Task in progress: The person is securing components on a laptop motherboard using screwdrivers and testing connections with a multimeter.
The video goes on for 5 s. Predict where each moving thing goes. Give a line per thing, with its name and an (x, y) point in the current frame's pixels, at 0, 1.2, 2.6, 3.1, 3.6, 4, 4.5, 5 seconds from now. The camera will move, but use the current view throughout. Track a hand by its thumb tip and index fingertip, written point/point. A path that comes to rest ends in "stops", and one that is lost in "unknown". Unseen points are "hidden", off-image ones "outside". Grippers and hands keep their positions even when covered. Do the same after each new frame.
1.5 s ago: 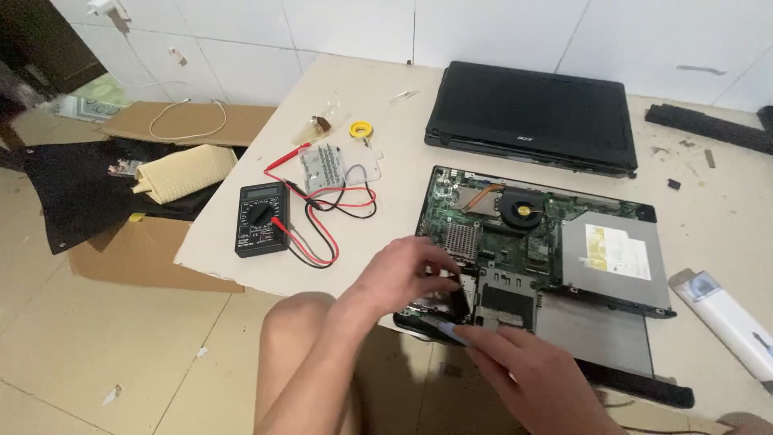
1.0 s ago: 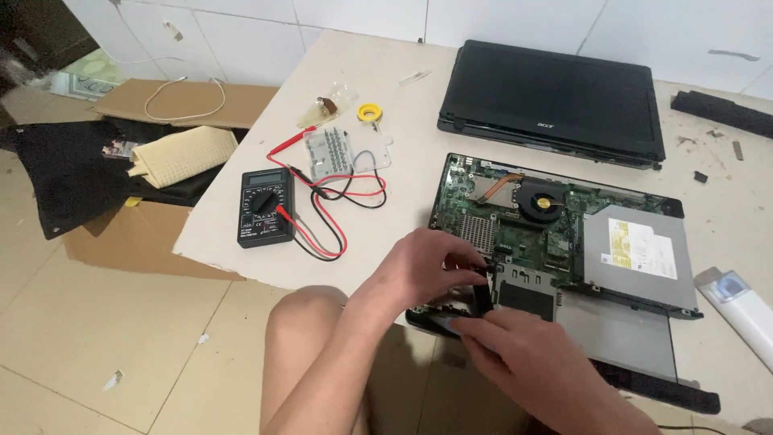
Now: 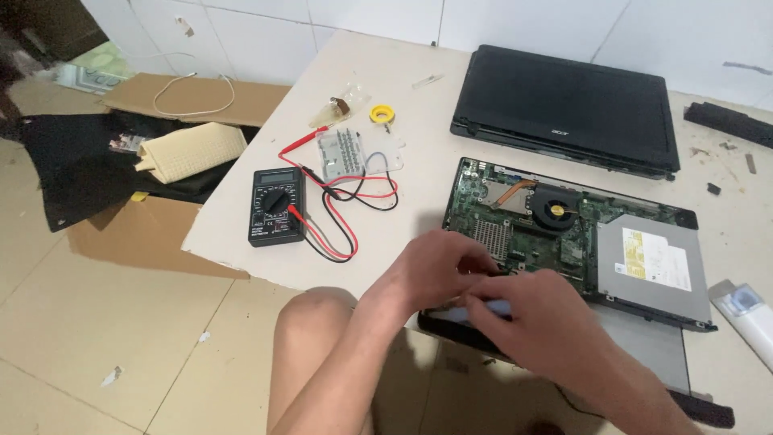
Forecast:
light blue slim pry tool: (473, 312) (483, 346) (523, 299) (454, 332) (467, 322) (492, 310) (511, 311) (494, 323)
small black laptop speaker module: hidden (496, 293) (466, 296) stops
left hand: (480, 285)/(490, 273) (490, 285)/(492, 274) (459, 214)/(463, 175) (431, 181)/(426, 162) (434, 182)/(430, 162) (434, 185)/(430, 163) stops
right hand: (475, 308)/(466, 308) (492, 325)/(504, 348) (512, 310)/(507, 283) (441, 339)/(443, 320) (452, 329)/(456, 312) (481, 306)/(487, 302) (508, 299)/(501, 304) (479, 321)/(485, 320)

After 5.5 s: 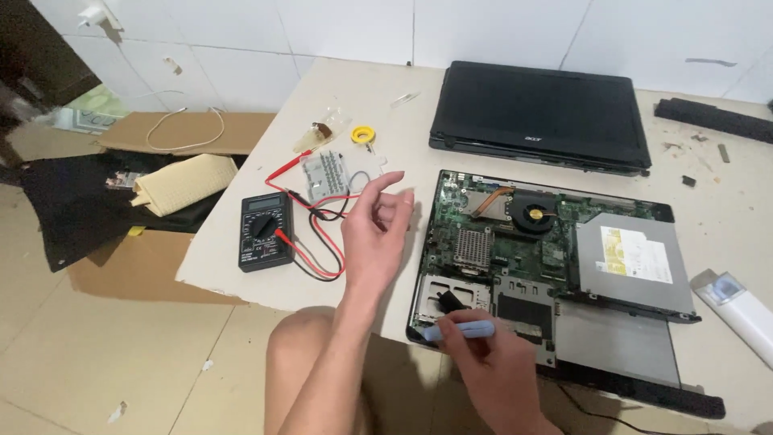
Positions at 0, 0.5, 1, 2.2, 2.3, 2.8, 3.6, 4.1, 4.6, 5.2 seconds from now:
light blue slim pry tool: (459, 331) (457, 322) (441, 322) (438, 340) (450, 321) (548, 320) (549, 343) (502, 351) (459, 359) (450, 333)
small black laptop speaker module: (451, 302) (451, 302) (451, 302) (451, 302) (451, 302) (455, 315) (463, 336) (456, 306) (453, 314) (453, 314)
left hand: (410, 199)/(404, 178) (411, 202)/(405, 177) (410, 202)/(405, 178) (413, 202)/(405, 178) (412, 201)/(406, 182) (459, 300)/(480, 285) (522, 359)/(503, 356) (478, 348)/(467, 311) (398, 292)/(401, 307) (401, 312)/(398, 311)
right hand: (447, 333)/(446, 324) (442, 321)/(446, 320) (421, 330)/(426, 327) (419, 348)/(423, 338) (440, 317)/(438, 318) (584, 299)/(552, 311) (551, 343)/(542, 336) (508, 365)/(486, 335) (451, 359)/(434, 335) (437, 341)/(442, 341)

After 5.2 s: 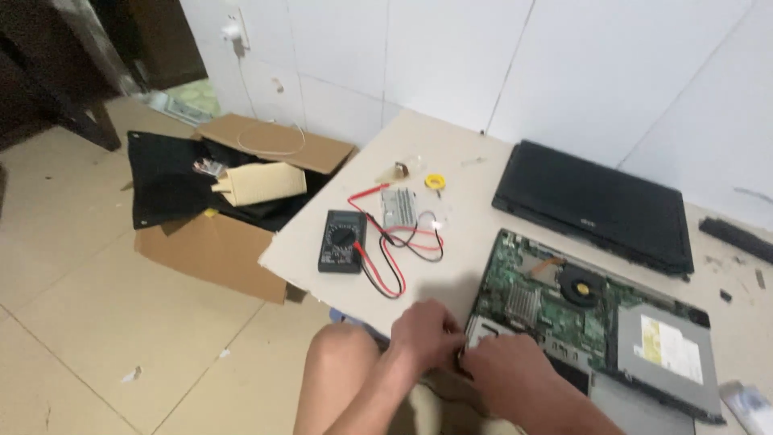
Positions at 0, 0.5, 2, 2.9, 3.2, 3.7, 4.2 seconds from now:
light blue slim pry tool: (504, 370) (501, 348) hidden (544, 380) (520, 390) (510, 388) (504, 408)
small black laptop speaker module: (511, 353) (511, 353) (511, 353) (520, 369) (501, 380) (480, 370) (488, 375)
left hand: (457, 342)/(451, 342) (455, 341)/(448, 336) (467, 323)/(464, 308) (509, 376)/(526, 360) (462, 333)/(471, 330) (461, 363)/(453, 358) (474, 368)/(455, 356)
right hand: (483, 378)/(487, 379) (508, 360)/(490, 358) (614, 329)/(577, 311) (528, 392)/(528, 374) (510, 399)/(511, 379) (498, 396)/(497, 380) (504, 417)/(491, 384)

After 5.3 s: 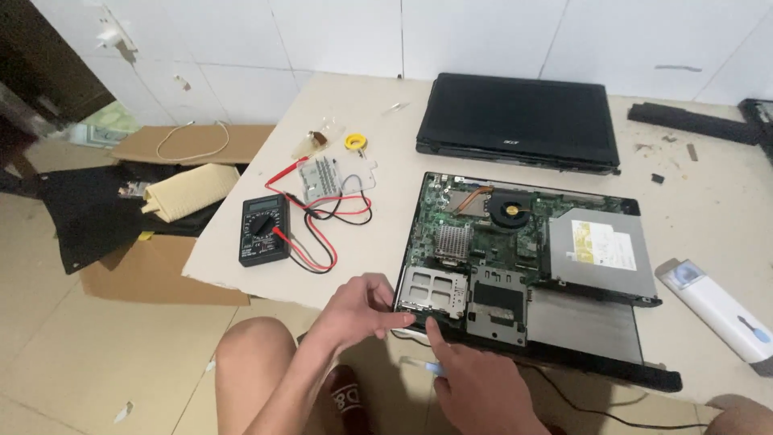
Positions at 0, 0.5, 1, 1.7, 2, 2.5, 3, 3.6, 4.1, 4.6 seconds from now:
light blue slim pry tool: (428, 366) (496, 369) (577, 372) (712, 333) (646, 292) (613, 297) (768, 248) outside hidden hidden
left hand: (408, 319)/(387, 310) (413, 309)/(371, 313) (424, 338)/(437, 328) (417, 311)/(425, 294) (411, 288)/(412, 270) (416, 275)/(413, 263) (441, 251)/(437, 231) (433, 224)/(427, 197) (400, 221)/(390, 197) (419, 230)/(425, 216)
right hand: (445, 378)/(434, 320) outside/(417, 419) (632, 367)/(591, 342) (717, 365)/(709, 327) (654, 315)/(644, 291) (613, 309)/(615, 303) outside/(767, 280) outside outside unknown

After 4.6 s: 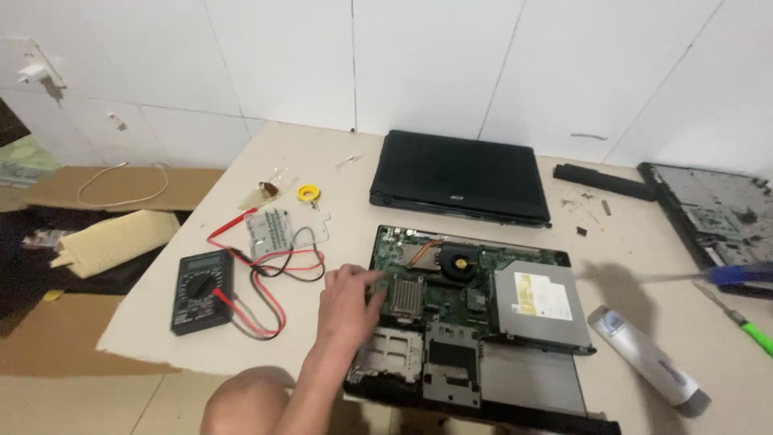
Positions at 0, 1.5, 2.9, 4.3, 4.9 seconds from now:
long screwdriver with dark blue handle: hidden (601, 312) (668, 318) (653, 323) (653, 323)
white rectangular cleaning brush: (649, 361) (649, 361) (639, 345) (482, 312) (467, 343)
left hand: (381, 291)/(387, 275) (399, 278)/(406, 277) (376, 287)/(373, 283) (386, 293)/(382, 306) (397, 291)/(391, 322)

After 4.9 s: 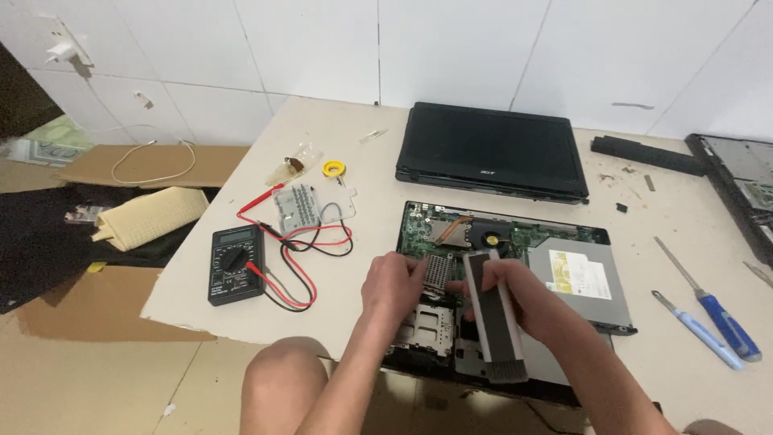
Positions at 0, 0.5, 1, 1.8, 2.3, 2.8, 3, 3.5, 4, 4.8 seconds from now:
white rectangular cleaning brush: (494, 315) (501, 317) (451, 240) (449, 242) (462, 265) (409, 261) (417, 203) (427, 194) (458, 196) (479, 224)
left hand: (422, 264)/(416, 294) (414, 278)/(418, 287) (394, 250)/(378, 230) (386, 248)/(360, 218) (384, 252)/(354, 221) (369, 241)/(374, 241) (359, 233)/(352, 229) (366, 231)/(347, 221) (403, 259)/(371, 237) (433, 281)/(391, 260)
right hand: (485, 284)/(463, 287) (488, 284)/(467, 287) (455, 242)/(460, 205) (445, 255)/(451, 221) (472, 273)/(465, 244) (405, 256)/(413, 232) (418, 216)/(425, 185) (422, 197)/(430, 170) (459, 208)/(463, 176) (467, 223)/(487, 209)

